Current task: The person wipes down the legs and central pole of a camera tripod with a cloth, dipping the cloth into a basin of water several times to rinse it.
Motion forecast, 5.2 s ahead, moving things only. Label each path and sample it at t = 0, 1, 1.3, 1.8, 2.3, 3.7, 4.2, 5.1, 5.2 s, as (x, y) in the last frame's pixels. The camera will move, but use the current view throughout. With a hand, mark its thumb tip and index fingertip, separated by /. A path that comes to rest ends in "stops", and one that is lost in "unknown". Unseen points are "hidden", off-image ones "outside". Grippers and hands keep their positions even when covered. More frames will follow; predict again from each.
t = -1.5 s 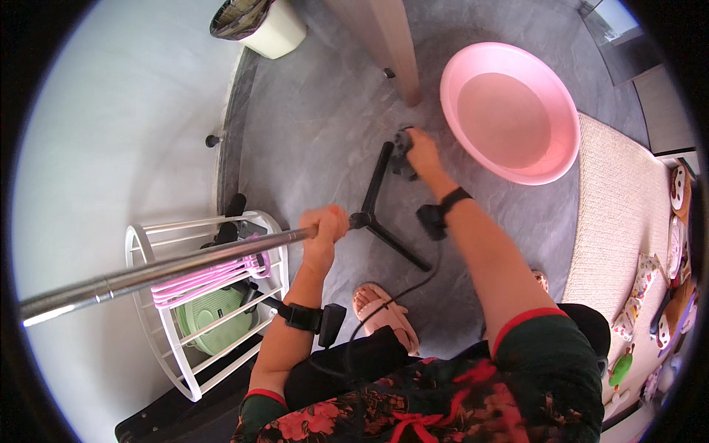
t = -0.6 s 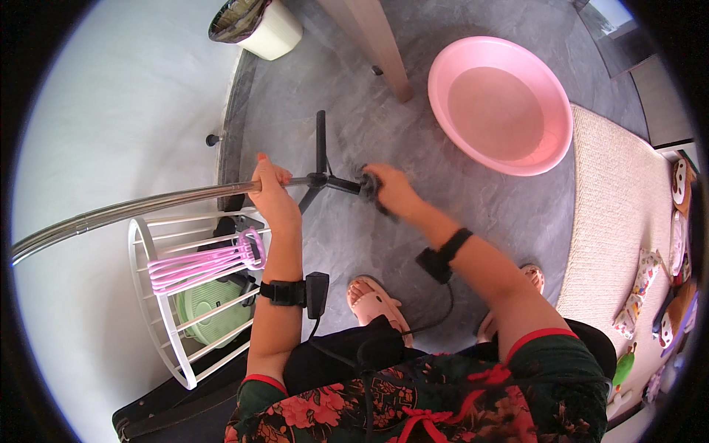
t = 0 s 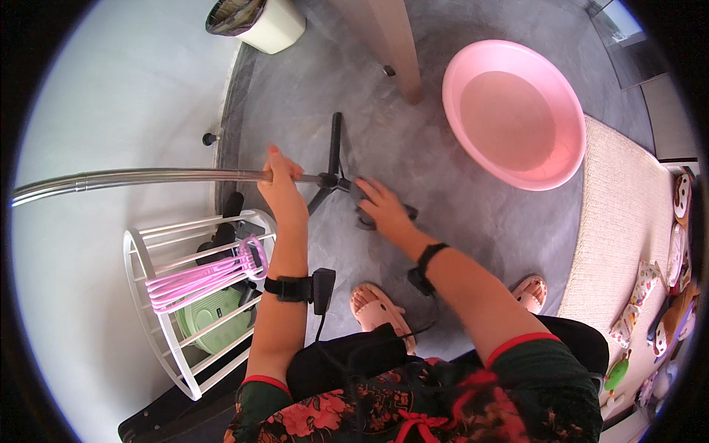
tripod with silver pole and black legs: (326, 179) (329, 180) (306, 182) (301, 197) (322, 205) (336, 213) (353, 213) (338, 245) (342, 252)
gray cloth: (366, 208) (409, 223) (427, 206) (399, 179) (384, 170) (402, 201) (388, 242) (395, 222) (387, 226)
left hand: (274, 152)/(289, 174) (322, 167)/(320, 171) (299, 166)/(303, 173) (277, 185)/(293, 185) (295, 196)/(314, 192) (319, 202)/(333, 201) (338, 205)/(348, 202) (322, 236)/(332, 234) (324, 247)/(333, 242)
right hand: (374, 211)/(365, 205) (421, 230)/(416, 226) (439, 204)/(432, 197) (416, 160)/(396, 159) (375, 152)/(373, 142) (391, 191)/(385, 187) (378, 232)/(380, 229) (376, 198)/(369, 199) (371, 200)/(362, 206)

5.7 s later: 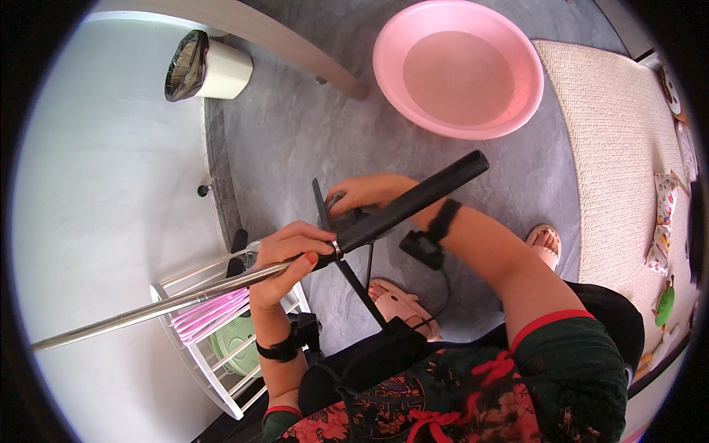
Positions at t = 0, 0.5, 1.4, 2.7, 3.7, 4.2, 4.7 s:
tripod with silver pole and black legs: (330, 251) (329, 249) (307, 226) (296, 212) (299, 211) (305, 205) (307, 212)
gray cloth: (348, 213) (347, 220) (380, 201) (357, 200) (350, 187) (351, 178) (368, 157)
left hand: (315, 259)/(327, 248) (317, 261)/(327, 250) (290, 224)/(302, 220) (281, 207)/(293, 202) (281, 213)/(293, 210) (288, 208)/(300, 204) (293, 211)/(304, 209)
right hand: (329, 213)/(331, 216) (330, 216)/(330, 217) (363, 185)/(354, 187) (351, 198)/(342, 193) (345, 168)/(324, 172) (333, 166)/(324, 178) (375, 117)/(369, 114)

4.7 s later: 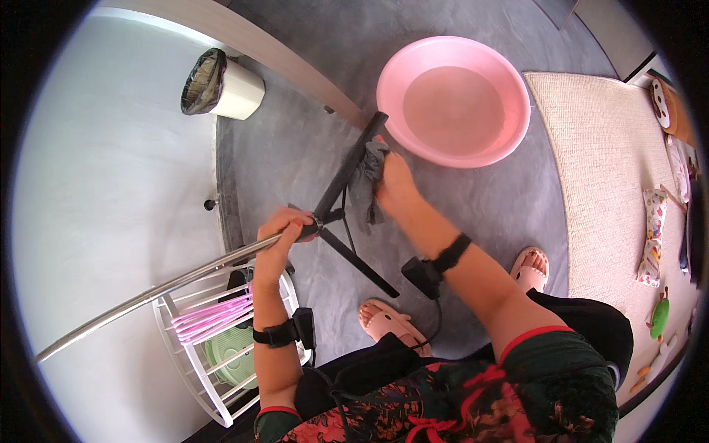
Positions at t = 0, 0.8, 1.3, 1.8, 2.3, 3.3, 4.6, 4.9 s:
tripod with silver pole and black legs: (311, 226) (310, 242) (303, 242) (283, 231) (276, 218) (296, 242) (333, 263) (291, 245)
gray cloth: (368, 181) (377, 163) (366, 178) (370, 220) (378, 259) (391, 249) (347, 223) (370, 217)
left hand: (299, 224)/(308, 223) (300, 238)/(307, 236) (295, 236)/(303, 234) (269, 226)/(279, 224) (262, 210)/(273, 209) (281, 242)/(290, 241) (327, 272)/(332, 266) (285, 252)/(288, 250)
right hand: (376, 144)/(371, 142) (375, 139)/(376, 136) (363, 146)/(363, 143) (352, 216)/(349, 208) (362, 268)/(351, 254) (367, 239)/(367, 240) (335, 225)/(329, 219) (357, 203)/(354, 199)

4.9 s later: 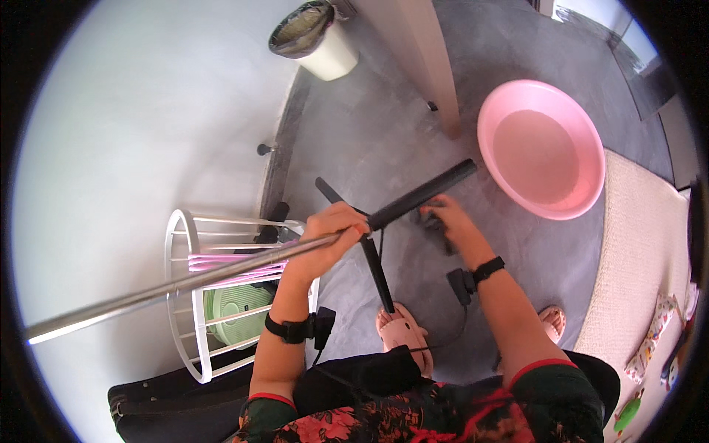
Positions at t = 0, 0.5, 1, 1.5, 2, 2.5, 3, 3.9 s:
tripod with silver pole and black legs: (369, 225) (329, 202) (338, 192) (329, 185) (337, 176) (345, 175) stops
gray cloth: (432, 225) (433, 229) (433, 221) (390, 168) (316, 136) (276, 132) (269, 154) (274, 152)
left hand: (360, 231)/(363, 229) (323, 194)/(329, 196) (333, 182)/(337, 184) (327, 176)/(331, 179) (335, 180)/(336, 182) (339, 180)/(341, 180) stops
right hand: (425, 207)/(423, 201) (425, 214)/(424, 207) (429, 201)/(428, 194) (380, 149)/(379, 143) (308, 129)/(308, 120) (275, 127)/(269, 120) (277, 151)/(260, 150) (282, 149)/(266, 148)

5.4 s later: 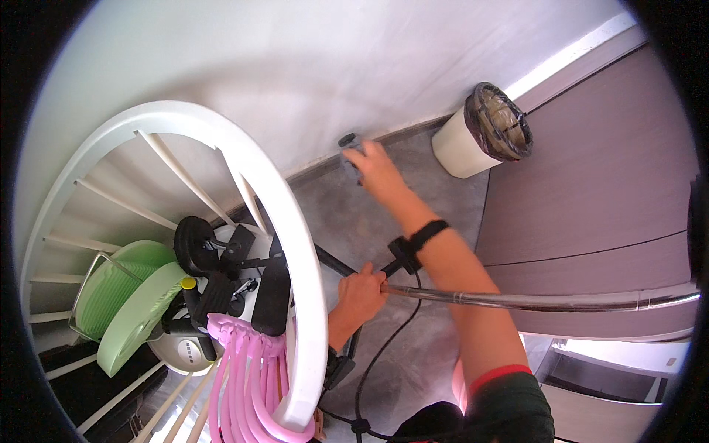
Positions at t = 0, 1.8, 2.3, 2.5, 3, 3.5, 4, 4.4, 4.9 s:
tripod with silver pole and black legs: (388, 289) (390, 291) (389, 290) (387, 291) (387, 290) (385, 285) (389, 235) (380, 191) (374, 195)
gray cloth: (352, 159) (358, 160) (352, 160) (347, 160) (355, 168) (387, 221) (432, 342) (448, 364) (456, 377)
left hand: (384, 288)/(380, 286) (386, 288)/(383, 286) (384, 287)/(380, 285) (384, 286)/(379, 284) (384, 290)/(380, 284) (386, 286)/(381, 284) (391, 242)/(376, 244) (387, 197)/(373, 198) (390, 198)/(371, 199)
right hand: (364, 167)/(347, 154) (376, 142)/(367, 140) (376, 137)/(361, 136) (375, 140)/(359, 139) (355, 162)/(362, 149) (392, 214)/(394, 198) (436, 338)/(445, 320) (450, 363)/(457, 350) (455, 379)/(463, 366)

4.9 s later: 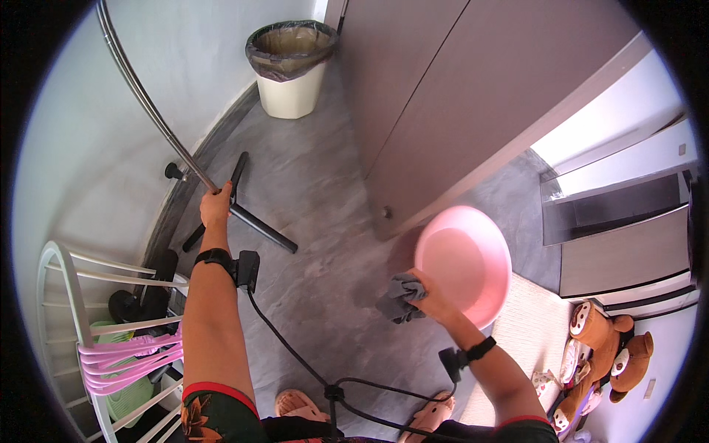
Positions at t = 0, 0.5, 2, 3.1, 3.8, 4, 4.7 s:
tripod with silver pole and black legs: (216, 190) (222, 189) (296, 235) (296, 235) hidden hidden hidden
gray cloth: (401, 298) (425, 311) (502, 287) (478, 278) (428, 269) (437, 280) (428, 257)
left hand: (230, 183)/(223, 194) (229, 186)/(216, 195) (629, 424)/(620, 433) (494, 251)/(489, 260) (428, 260)/(425, 262) (440, 267)/(439, 272) (427, 221)/(427, 223)
right hand: (403, 300)/(400, 282) (429, 313)/(426, 290) (510, 283)/(507, 278) (490, 276)/(479, 267) (449, 276)/(451, 276) (454, 271)/(453, 266) (464, 262)/(467, 261)

